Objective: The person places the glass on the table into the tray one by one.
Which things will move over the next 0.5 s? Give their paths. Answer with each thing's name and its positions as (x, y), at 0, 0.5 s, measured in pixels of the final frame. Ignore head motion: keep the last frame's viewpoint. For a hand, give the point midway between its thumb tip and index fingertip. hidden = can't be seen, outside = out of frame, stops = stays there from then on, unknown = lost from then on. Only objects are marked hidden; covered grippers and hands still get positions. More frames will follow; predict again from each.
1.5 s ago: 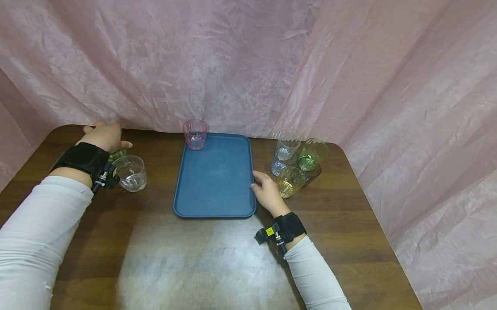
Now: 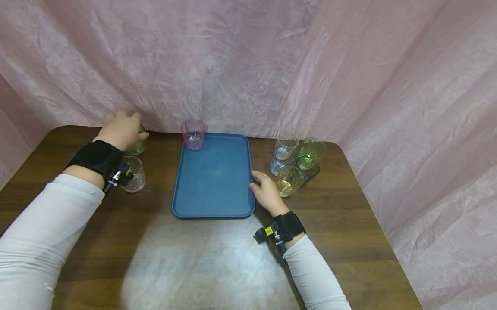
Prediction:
green glass: (135, 142) (156, 141)
left hand: (141, 128) (164, 127)

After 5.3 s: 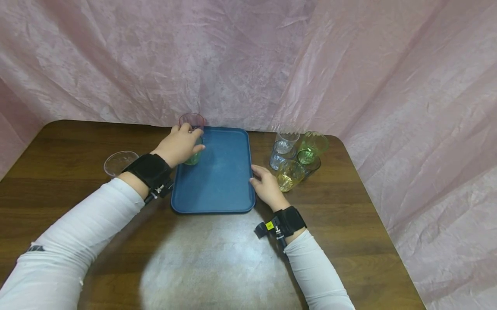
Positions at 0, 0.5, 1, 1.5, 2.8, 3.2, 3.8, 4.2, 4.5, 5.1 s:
clear glass: (123, 165) (123, 165) (123, 165) (123, 165) (128, 170) (127, 170) (132, 169) (139, 167) (158, 157) (182, 161)
left hand: (201, 140) (192, 138) (164, 139) (147, 150) (134, 160) (134, 160) (140, 163) (148, 161) (167, 155) (191, 159)

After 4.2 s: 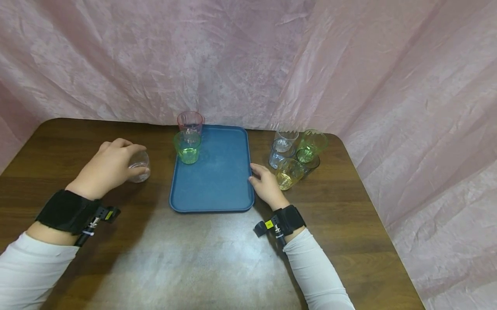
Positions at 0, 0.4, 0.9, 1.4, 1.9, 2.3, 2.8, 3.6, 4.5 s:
clear glass: (137, 166) (156, 156) (180, 160) (186, 167) (186, 171) stops
left hand: (146, 160) (165, 154) (190, 158) (196, 166) (196, 168) (195, 167) (195, 166) (190, 151) (162, 147)

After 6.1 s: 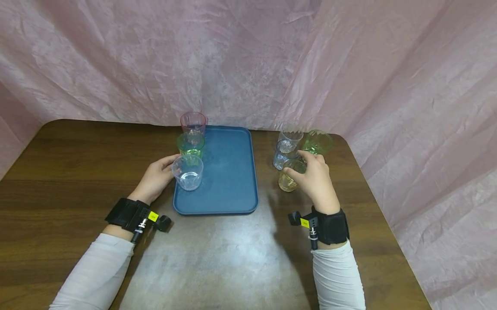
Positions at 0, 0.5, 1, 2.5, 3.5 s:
yellow glass: (291, 176) (291, 175) (290, 175) (287, 179) (262, 153)

